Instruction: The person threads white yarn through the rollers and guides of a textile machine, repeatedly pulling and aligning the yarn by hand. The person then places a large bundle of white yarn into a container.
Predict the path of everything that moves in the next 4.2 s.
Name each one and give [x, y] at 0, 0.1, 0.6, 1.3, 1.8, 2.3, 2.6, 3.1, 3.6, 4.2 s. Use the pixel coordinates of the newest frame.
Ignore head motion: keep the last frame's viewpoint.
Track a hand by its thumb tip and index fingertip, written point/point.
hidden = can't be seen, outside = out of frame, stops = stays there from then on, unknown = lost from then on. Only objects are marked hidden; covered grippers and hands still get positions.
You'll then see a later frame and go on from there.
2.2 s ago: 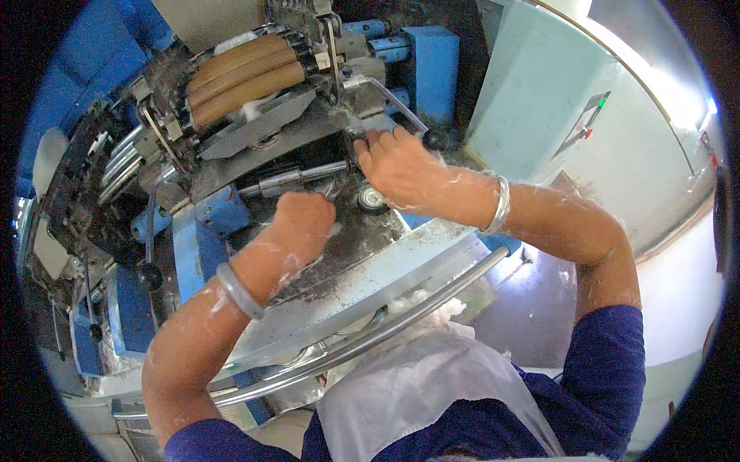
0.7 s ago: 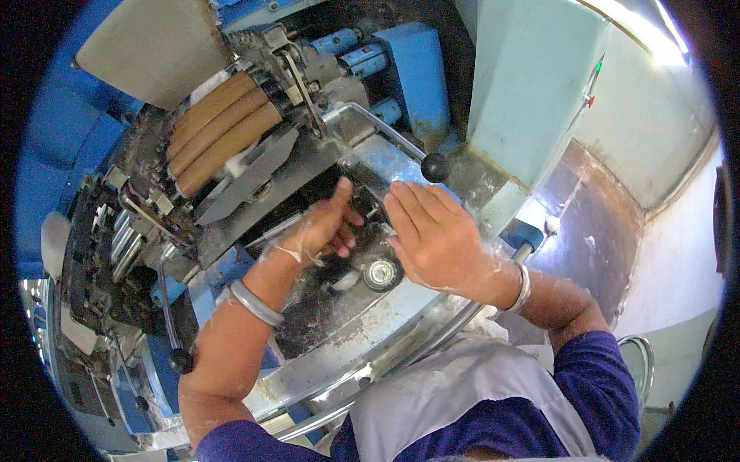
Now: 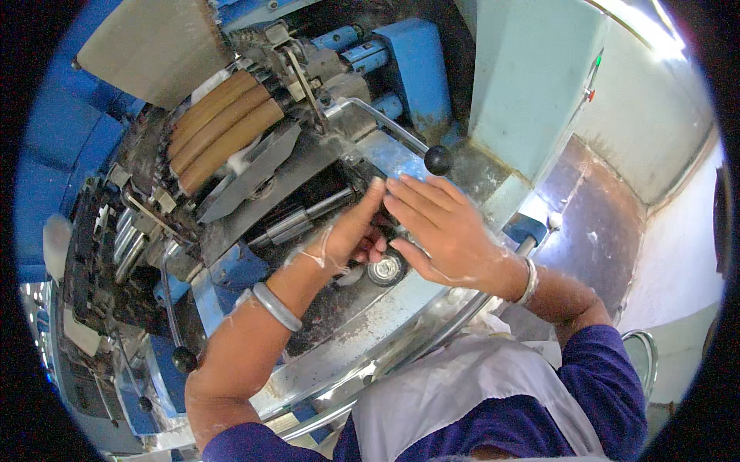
left hand: [373, 179]/[389, 232] [382, 183]/[386, 232] [385, 196]/[364, 221] [352, 233]/[344, 216] [384, 175]/[373, 220] [392, 181]/[381, 219] [395, 181]/[387, 217] [399, 179]/[378, 204] [376, 156]/[382, 183] [329, 225]/[336, 192]
right hand: [401, 245]/[394, 203] [410, 264]/[403, 234] [407, 268]/[412, 258] [415, 271]/[425, 264] [422, 230]/[425, 226] [400, 212]/[399, 204] [399, 216]/[393, 208] [411, 230]/[413, 216] [401, 229]/[389, 216] [352, 152]/[331, 125]

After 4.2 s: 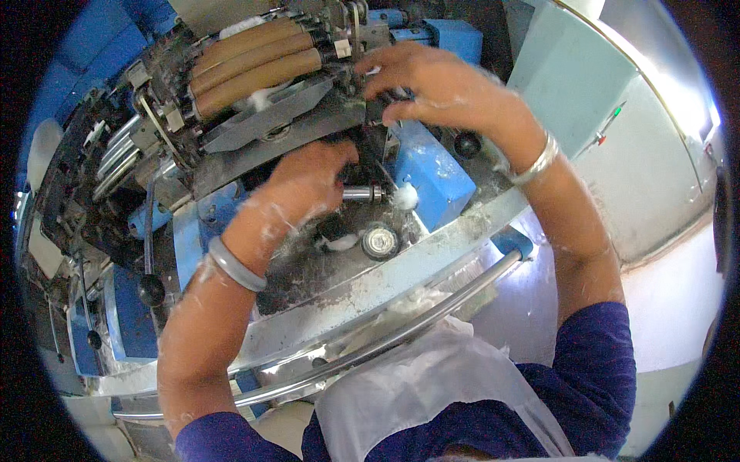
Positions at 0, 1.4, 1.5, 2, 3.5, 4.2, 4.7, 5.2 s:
left hand: [333, 188]/[347, 158] [327, 159]/[333, 139] [326, 160]/[331, 141] [339, 156]/[341, 141] [348, 144]/[347, 138] [340, 179]/[339, 157] [208, 381]/[185, 386] [230, 385]/[205, 380]
right hand: [386, 117]/[371, 87] [394, 120]/[380, 94] [394, 120]/[379, 94] [404, 136]/[398, 112] [405, 198]/[409, 188] [398, 221]/[401, 205] [386, 233]/[389, 213] [283, 151]/[281, 140]

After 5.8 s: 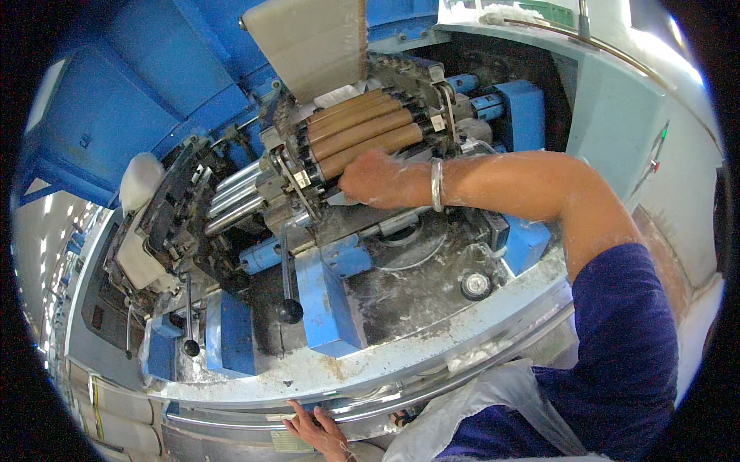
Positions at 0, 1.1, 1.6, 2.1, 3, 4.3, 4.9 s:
gray metal funnel guide plate: [341, 199] [341, 199] [341, 199] [341, 199] [371, 179] [373, 176] [419, 306]
white cotton yarn sliver: [375, 163] [375, 163] [375, 163] [375, 163] [375, 163] [375, 163] [413, 224]
left hand: [315, 408]/[288, 402] [318, 412]/[291, 401] [318, 412]/[291, 402] [344, 406]/[330, 393] [311, 195]/[326, 197] [298, 180]/[323, 176] [340, 276]/[350, 283]
right hand: [361, 195]/[363, 188] [355, 122]/[370, 117] [364, 133]/[371, 127] [391, 162]/[387, 155] [394, 174]/[396, 177] [389, 166]/[391, 168] [480, 333]/[477, 322]

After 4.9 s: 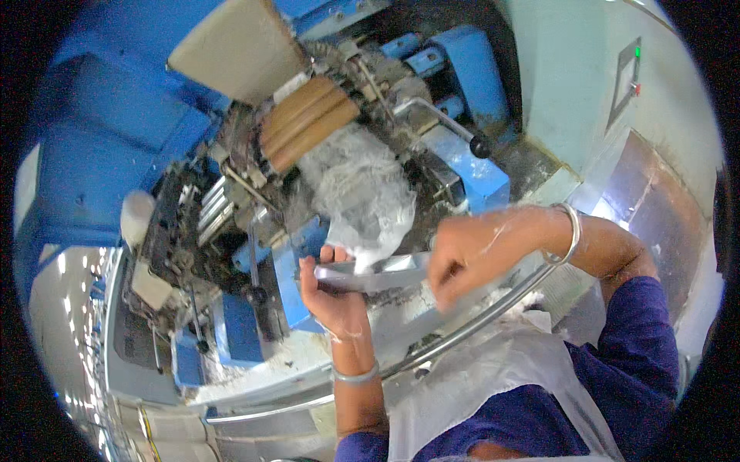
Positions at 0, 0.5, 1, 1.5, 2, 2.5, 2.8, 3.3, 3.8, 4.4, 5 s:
gray metal funnel guide plate: [376, 275] [383, 289] [391, 282] stops
white cotton yarn sliver: [361, 196] [353, 196] [444, 198] [399, 231] [356, 199] [330, 168] [329, 165] [334, 170] [338, 168] [326, 156] [339, 164]
left hand: [302, 259]/[315, 263] [323, 277]/[326, 262] [343, 257]/[307, 243] [339, 157]/[377, 154] [332, 164]/[347, 176] [346, 166]/[362, 176] [352, 169]/[363, 183] [364, 176]/[366, 187] [365, 180]/[364, 188] [366, 183]/[352, 166] [363, 191]/[348, 177]
right hand: [438, 295]/[437, 284] [374, 246]/[365, 241] [613, 297]/[602, 296] [481, 357]/[472, 352] [364, 242]/[367, 238] [536, 314]/[540, 310] [507, 336]/[490, 331] [509, 332]/[498, 331] [371, 278]/[340, 260] [307, 218]/[309, 209] [303, 265]/[304, 248]

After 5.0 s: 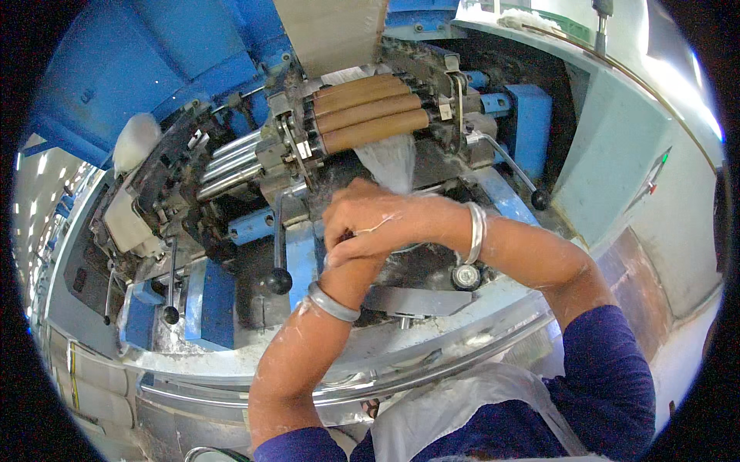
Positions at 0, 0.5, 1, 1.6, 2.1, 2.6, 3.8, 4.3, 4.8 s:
white cotton yarn sliver: [390, 167] [381, 168] [391, 182] [380, 166] [407, 143] [404, 143] [374, 174] stops
left hand: [399, 202]/[388, 183] [395, 178]/[407, 193] [385, 166]/[426, 186] [352, 165]/[406, 174] [312, 123]/[339, 99] [325, 126]/[352, 103] [380, 206]/[372, 200] [383, 216]/[381, 221] [389, 223]/[386, 232]
right hand: [334, 258]/[334, 240] [614, 269]/[612, 258] [639, 262]/[664, 234] [376, 198]/[369, 163] [359, 102]/[344, 83] [325, 107]/[333, 80] [365, 158]/[370, 169] stops

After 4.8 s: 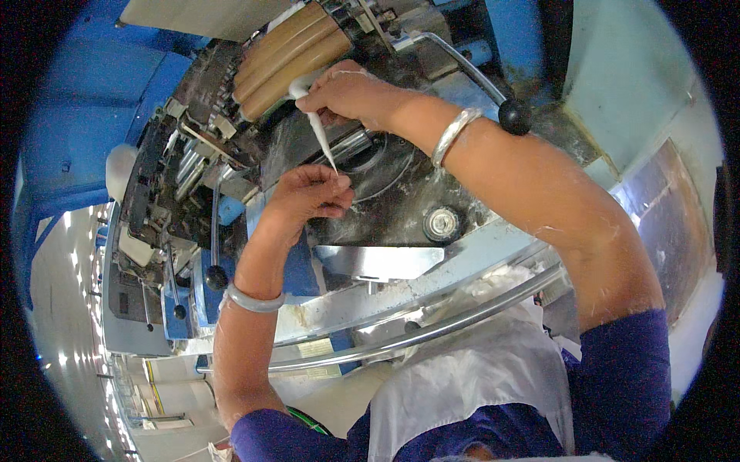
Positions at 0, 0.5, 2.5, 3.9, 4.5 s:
gray metal funnel guide plate: [379, 262] [381, 262] [323, 129] [289, 81] [278, 76]
white cotton yarn sliver: [316, 122] [320, 121] [300, 92] [346, 113] [329, 99]
left hand: [339, 173]/[344, 182] [332, 272]/[333, 244] [272, 128]/[264, 131] [251, 106]/[252, 110] [234, 108]/[249, 95]
right hand: [295, 110]/[306, 114] [299, 103]/[310, 106] [310, 102]/[316, 98] [381, 194]/[394, 194] [322, 98]/[333, 92]

